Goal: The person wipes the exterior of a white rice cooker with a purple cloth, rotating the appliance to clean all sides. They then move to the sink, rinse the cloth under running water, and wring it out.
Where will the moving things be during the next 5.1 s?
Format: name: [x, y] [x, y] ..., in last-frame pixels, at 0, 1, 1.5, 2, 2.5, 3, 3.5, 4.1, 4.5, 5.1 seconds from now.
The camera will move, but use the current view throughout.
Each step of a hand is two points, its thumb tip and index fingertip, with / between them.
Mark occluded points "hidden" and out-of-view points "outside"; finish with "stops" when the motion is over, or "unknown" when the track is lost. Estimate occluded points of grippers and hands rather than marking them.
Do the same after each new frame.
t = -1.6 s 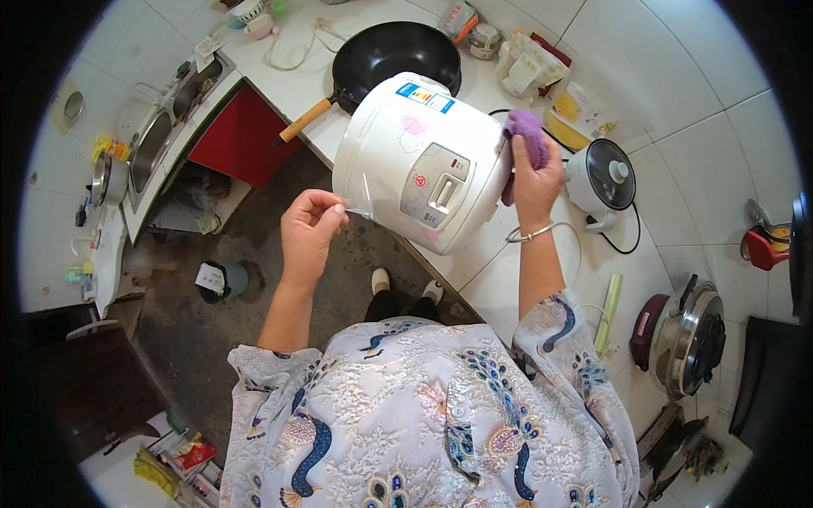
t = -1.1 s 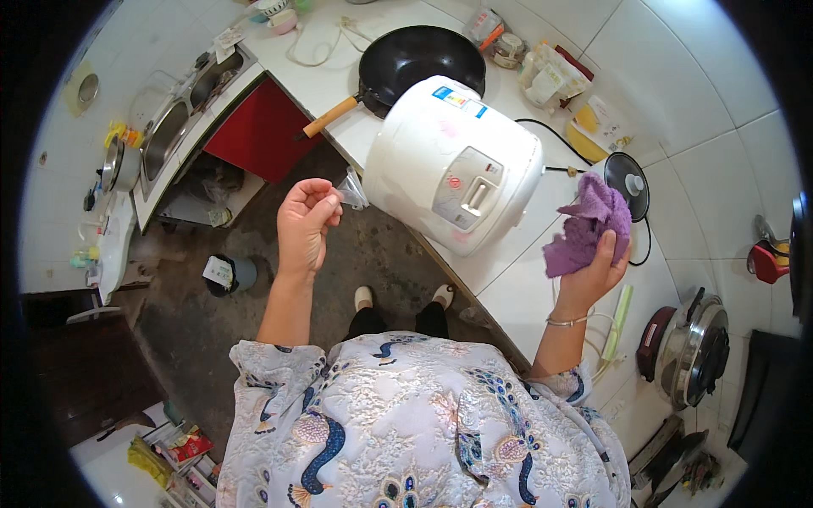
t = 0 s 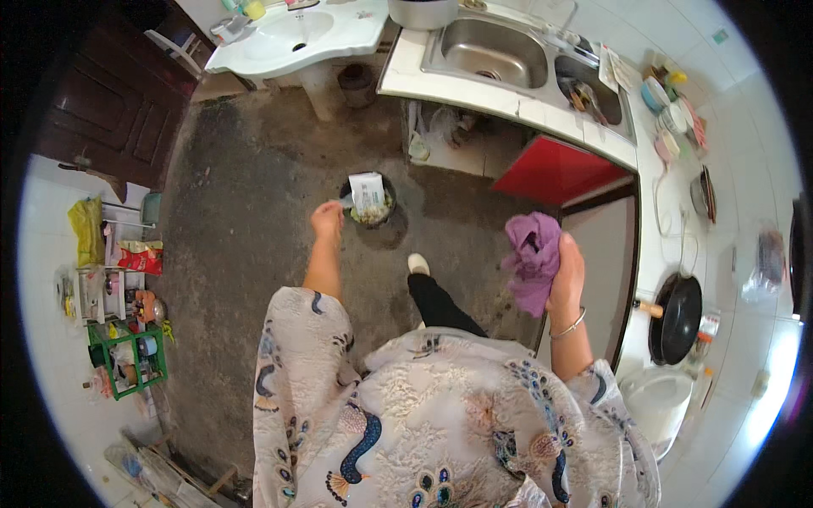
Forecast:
purple cloth: [532, 260] [481, 202] [525, 328] [574, 426] [665, 420] [614, 436] [621, 447] [638, 435] [637, 424] [638, 426]
left hand: [340, 206]/[339, 205] [342, 200]/[342, 196] [534, 284]/[542, 286] [583, 421]/[587, 419] [665, 378]/[680, 357] stops
right hand: [565, 237]/[543, 232] [512, 173]/[487, 171] [552, 326]/[549, 305] [583, 426]/[588, 416] [658, 425]/[671, 422] [607, 439]/[615, 434] [613, 451]/[625, 447] [626, 441]/[638, 438] [637, 430]/[640, 427] [627, 429]/[635, 431]

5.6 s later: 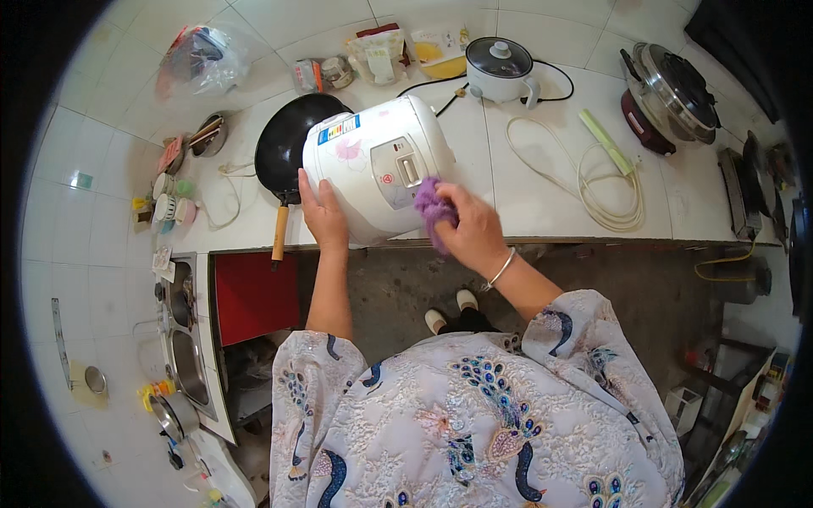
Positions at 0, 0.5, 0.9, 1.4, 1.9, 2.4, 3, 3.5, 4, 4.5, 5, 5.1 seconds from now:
white rice cooker: [379, 169] [380, 168] [380, 167] [378, 164] [379, 160] [382, 166] [384, 158] [389, 157] [387, 156] [388, 149] stops
purple cloth: [434, 207] [401, 217] [410, 136] [431, 142] [439, 228] [407, 98] [430, 101] [466, 125] [492, 150] [413, 115] [420, 109] [429, 128]
left hand: [323, 181]/[301, 169] [327, 178]/[305, 166] [328, 181]/[305, 170] [324, 176]/[302, 165] [325, 169]/[301, 161] [333, 178]/[313, 167] [343, 161]/[319, 149] [315, 157]/[307, 147] [319, 190]/[304, 176] [373, 132]/[365, 112] [375, 137]/[368, 115] [374, 139]/[367, 117]
right hand: [436, 214]/[438, 193] [418, 218]/[403, 205] [427, 155]/[413, 136] [414, 117]/[416, 111] [443, 219]/[447, 212] [405, 116]/[409, 97] [425, 114]/[431, 96] [468, 99]/[465, 93] [517, 112]/[494, 108] [429, 115]/[416, 112] [437, 118]/[428, 120] [440, 130]/[429, 133]

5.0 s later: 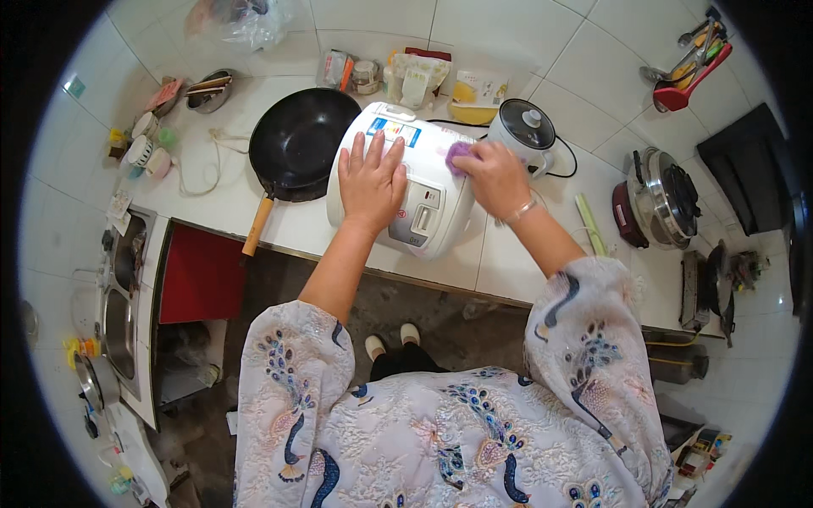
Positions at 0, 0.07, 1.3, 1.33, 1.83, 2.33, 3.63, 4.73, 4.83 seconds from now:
purple cloth: [459, 157] [461, 179] [442, 156] [440, 156] [450, 165] [470, 192] [506, 189] [486, 141] [438, 175]
left hand: [403, 168]/[403, 142] [401, 169]/[402, 143] [403, 162]/[405, 137] [405, 161]/[407, 137] [400, 159]/[401, 135] [406, 159]/[407, 136] [397, 161]/[401, 136] [366, 141]/[360, 112] [393, 148]/[389, 126]
right hand: [472, 172]/[461, 171] [471, 185]/[460, 184] [453, 171]/[447, 170] [451, 165]/[445, 165] [452, 164]/[454, 162] [457, 153]/[458, 152] [492, 161]/[491, 156] [489, 153]/[485, 143] [456, 190]/[448, 181]

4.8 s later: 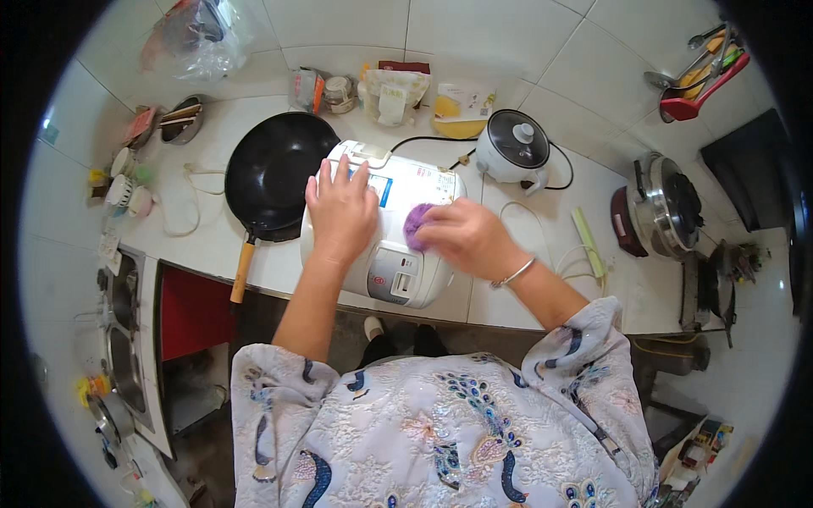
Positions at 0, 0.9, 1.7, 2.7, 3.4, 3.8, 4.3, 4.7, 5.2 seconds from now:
white rice cooker: [385, 224] [384, 227] [387, 226] [388, 225] [386, 231] [416, 195] [411, 212] [407, 211] [410, 218]
purple cloth: [418, 226] [407, 223] [429, 176] [431, 253] [467, 226] [496, 202] [483, 207] [430, 166] [359, 179]
left hand: [367, 192]/[362, 165] [358, 209]/[360, 182] [364, 197]/[362, 172] [365, 197]/[363, 170] [348, 173]/[335, 168] [372, 168]/[347, 145] [353, 176]/[334, 157] [358, 185]/[340, 164] [351, 191]/[339, 170]
right hand: [438, 240]/[428, 233] [419, 235]/[416, 234] [433, 174]/[436, 175] [444, 262]/[442, 259] [460, 187]/[450, 198] [487, 173]/[483, 167] [468, 227]/[490, 185] [437, 176]/[433, 172] [365, 173]/[363, 170]

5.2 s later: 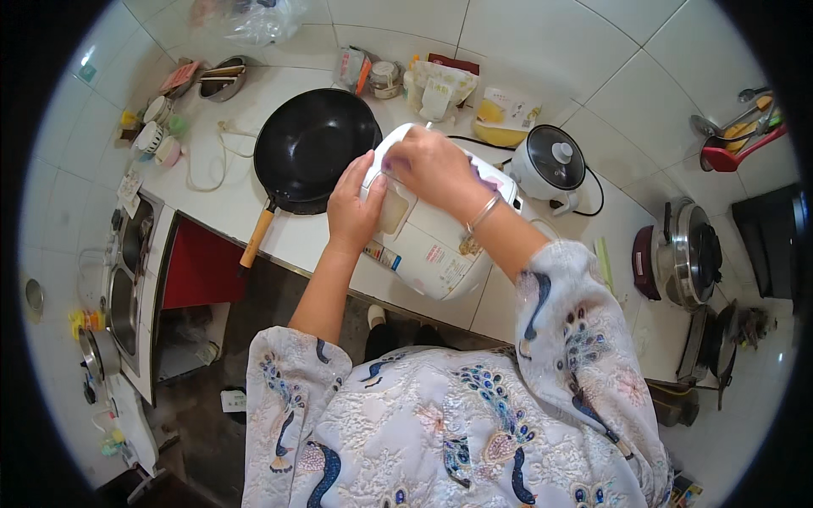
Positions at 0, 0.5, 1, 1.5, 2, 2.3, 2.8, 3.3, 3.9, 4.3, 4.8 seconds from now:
white rice cooker: [434, 216] [433, 213] [431, 215] [432, 219] [439, 214] [448, 207] stops
purple cloth: [391, 168] [443, 198] [420, 191] [422, 186] [450, 189] [474, 250] [468, 224] [485, 171] [474, 188] [487, 198] [463, 197]
left hand: [381, 178]/[373, 155] [375, 177]/[373, 155] [373, 177]/[372, 156] [372, 184]/[372, 162] [394, 167]/[383, 149] [406, 157]/[399, 141] [407, 159]/[399, 139] [409, 164]/[397, 144] [399, 161]/[396, 144] [393, 163]/[393, 145] [384, 166]/[387, 150]
right hand: [398, 162]/[396, 159] [453, 211]/[446, 207] [423, 193]/[422, 188] [423, 201]/[423, 199] [460, 199]/[457, 194] [423, 273]/[419, 269] [433, 238]/[432, 235] [484, 174]/[490, 174] [425, 188]/[422, 186] [437, 203]/[435, 199] [407, 204]/[402, 192]

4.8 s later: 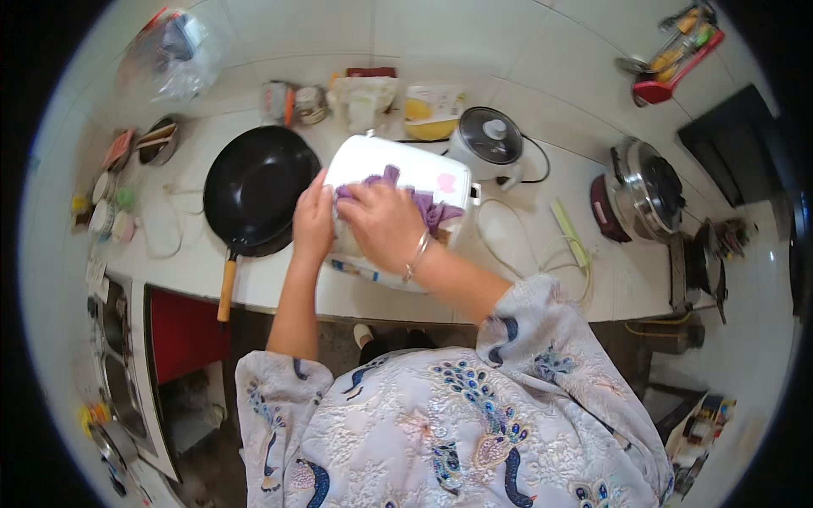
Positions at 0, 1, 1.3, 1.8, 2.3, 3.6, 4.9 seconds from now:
white rice cooker: [398, 211] [397, 213] [394, 208] [399, 205] [400, 202] [390, 250] [407, 249]
purple cloth: [406, 199] [474, 269] [439, 253] [503, 168] [483, 181] [367, 184] [396, 228]
left hand: [326, 189]/[325, 173] [323, 184]/[323, 169] [323, 175]/[322, 163] [329, 168]/[328, 155] [333, 169]/[334, 154] [317, 215]/[312, 205] [324, 243]/[328, 242]
right hand: [356, 220]/[347, 210] [483, 281]/[474, 276] [444, 276]/[431, 274] [512, 167]/[505, 147] [486, 158]/[475, 155] [378, 192]/[361, 179] [410, 247]/[395, 234]

